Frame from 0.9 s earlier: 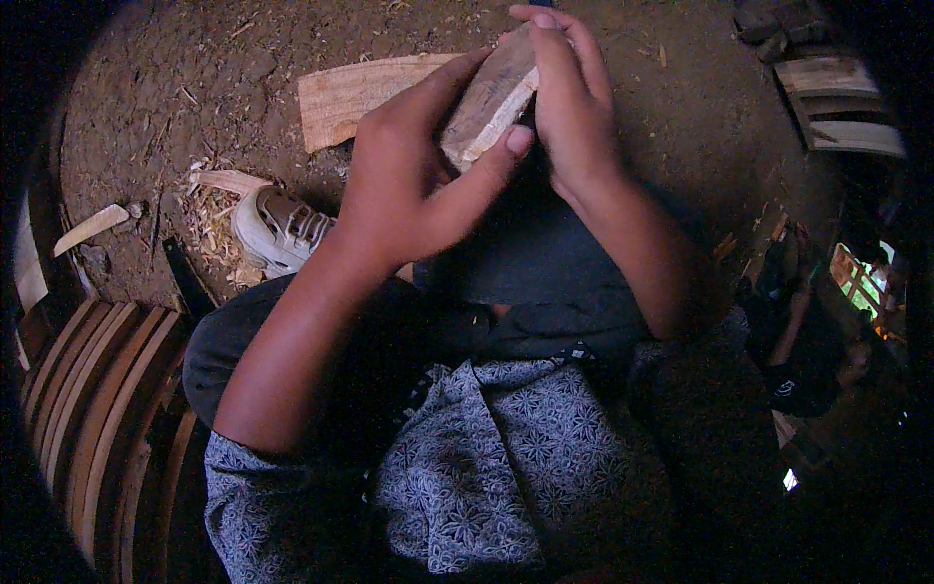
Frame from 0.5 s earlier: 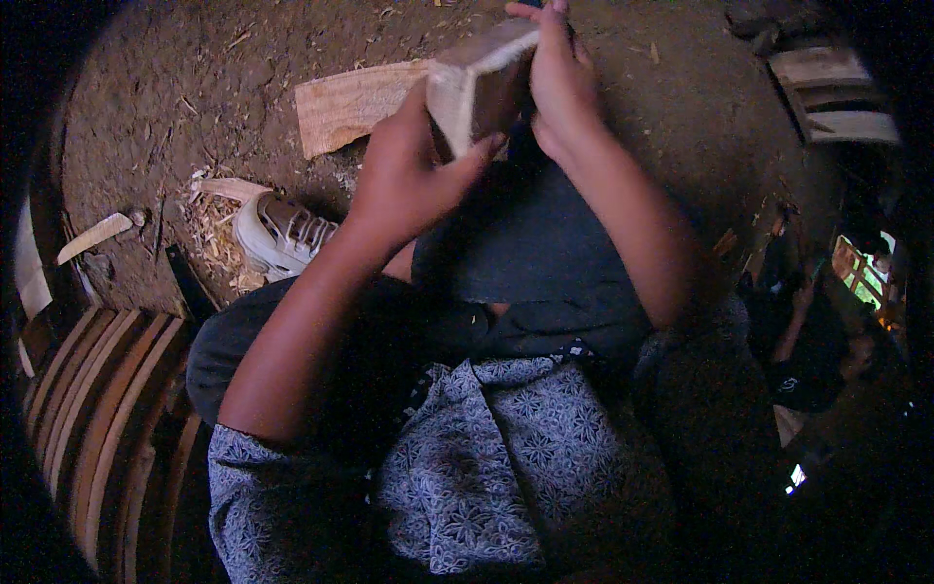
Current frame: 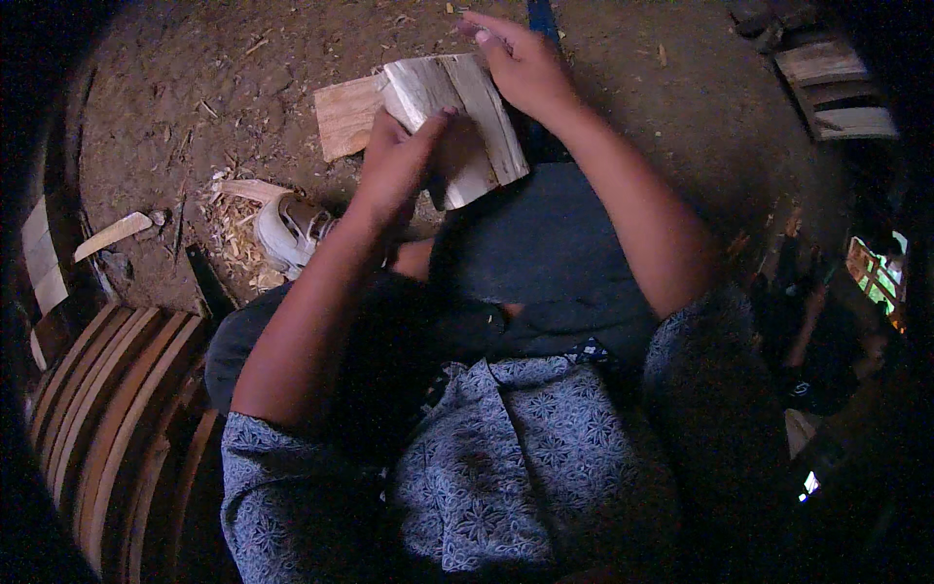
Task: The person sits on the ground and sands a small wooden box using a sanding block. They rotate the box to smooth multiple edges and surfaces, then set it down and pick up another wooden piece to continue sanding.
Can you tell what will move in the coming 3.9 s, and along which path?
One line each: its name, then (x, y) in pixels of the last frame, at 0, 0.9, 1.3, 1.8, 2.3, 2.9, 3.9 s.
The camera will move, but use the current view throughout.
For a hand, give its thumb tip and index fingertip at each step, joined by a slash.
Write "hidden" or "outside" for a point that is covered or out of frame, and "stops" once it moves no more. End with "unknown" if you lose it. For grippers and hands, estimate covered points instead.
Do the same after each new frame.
small pale wooden block: (458, 128) (461, 141) (464, 137) (459, 143) (459, 141) (457, 151) (460, 144)
thin dark blue pen-like tool: (498, 30) (437, 68) (453, 65) (470, 70) (480, 67) hidden (486, 70)
left hand: (448, 112)/(428, 106) (477, 132)/(453, 106) (472, 135)/(459, 108) (470, 135)/(456, 108) (467, 124)/(449, 103) (459, 123)/(435, 104) (462, 124)/(439, 103)
right hand: (479, 32)/(465, 21) (453, 65)/(437, 53) (495, 78)/(462, 51) (489, 81)/(461, 53) (491, 77)/(454, 48) (459, 93)/(409, 75) (474, 75)/(445, 48)

